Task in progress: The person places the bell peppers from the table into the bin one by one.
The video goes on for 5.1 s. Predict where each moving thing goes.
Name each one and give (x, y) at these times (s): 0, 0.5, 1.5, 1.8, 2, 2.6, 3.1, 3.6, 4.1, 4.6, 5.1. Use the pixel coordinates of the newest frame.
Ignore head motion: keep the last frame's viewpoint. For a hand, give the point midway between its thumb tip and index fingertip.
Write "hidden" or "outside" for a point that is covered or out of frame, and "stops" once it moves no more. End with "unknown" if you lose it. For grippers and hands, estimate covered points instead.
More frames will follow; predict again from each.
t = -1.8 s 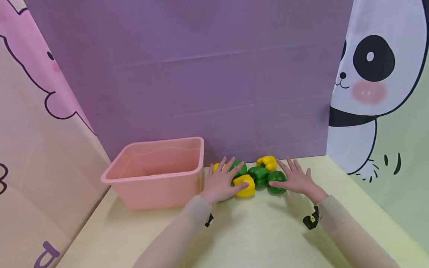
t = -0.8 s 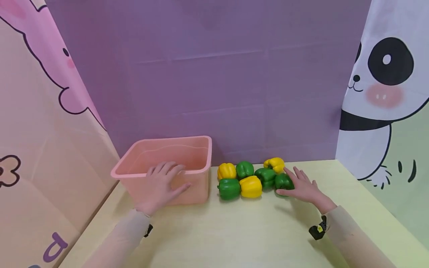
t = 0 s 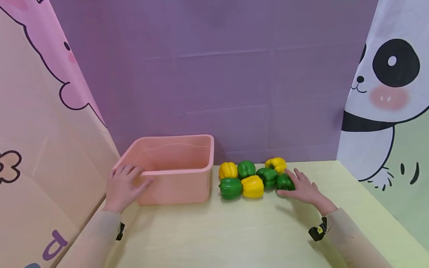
green bell pepper: (286, 184) (286, 184) (286, 187) (287, 188) (287, 189) (288, 191) (287, 192) (286, 193) (286, 194) (284, 189) (280, 183)
right hand: (274, 180) (274, 178) (277, 180) (277, 182) (278, 184) (276, 185) (273, 188) (272, 189) (272, 189) (270, 186) (266, 180)

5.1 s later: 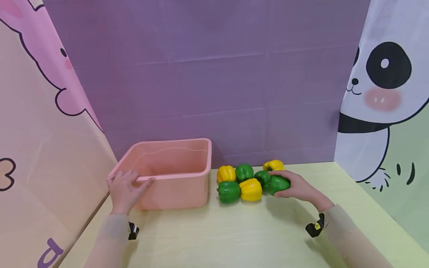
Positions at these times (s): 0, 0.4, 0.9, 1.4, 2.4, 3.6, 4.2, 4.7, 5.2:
green bell pepper: (278, 185) (274, 179) (271, 175) (265, 169) (256, 163) (241, 159) (236, 157) (230, 155) (223, 153)
right hand: (264, 183) (260, 177) (256, 173) (250, 167) (241, 162) (227, 158) (222, 155) (215, 154) (208, 152)

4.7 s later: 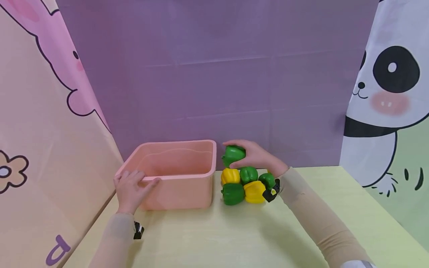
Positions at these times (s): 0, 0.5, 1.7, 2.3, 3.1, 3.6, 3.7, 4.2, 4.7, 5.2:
green bell pepper: (235, 156) (228, 154) (213, 152) (205, 155) (199, 160) (194, 163) (194, 163) (191, 166) (191, 169) (191, 170)
right hand: (220, 155) (213, 153) (199, 150) (191, 154) (186, 158) (182, 161) (181, 161) (178, 165) (181, 169) (183, 171)

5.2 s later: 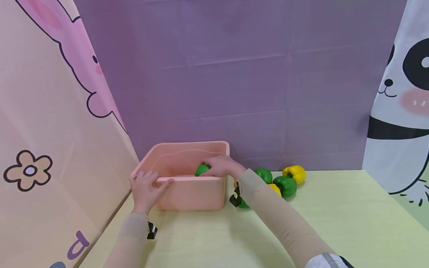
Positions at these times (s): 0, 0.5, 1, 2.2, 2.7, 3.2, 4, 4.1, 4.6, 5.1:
right hand: (195, 172) (194, 173) (193, 171) (187, 176) (188, 181) (184, 170) (211, 149) (218, 149) (248, 158) (271, 164)

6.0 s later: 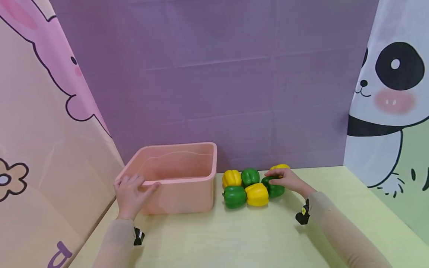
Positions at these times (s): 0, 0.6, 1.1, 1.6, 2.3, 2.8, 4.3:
right hand: (260, 177) (263, 182) (263, 186) (261, 187) (264, 184) (266, 180) (258, 174)

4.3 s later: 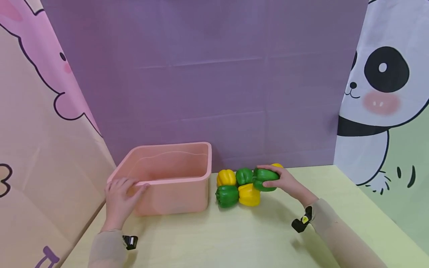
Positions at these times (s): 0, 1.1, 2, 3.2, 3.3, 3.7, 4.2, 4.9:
green bell pepper: (266, 179) (250, 166) (238, 157) (224, 152) (223, 152) (219, 151) (213, 150) (206, 152)
right hand: (252, 174) (238, 161) (226, 153) (211, 147) (210, 147) (206, 147) (201, 146) (193, 148)

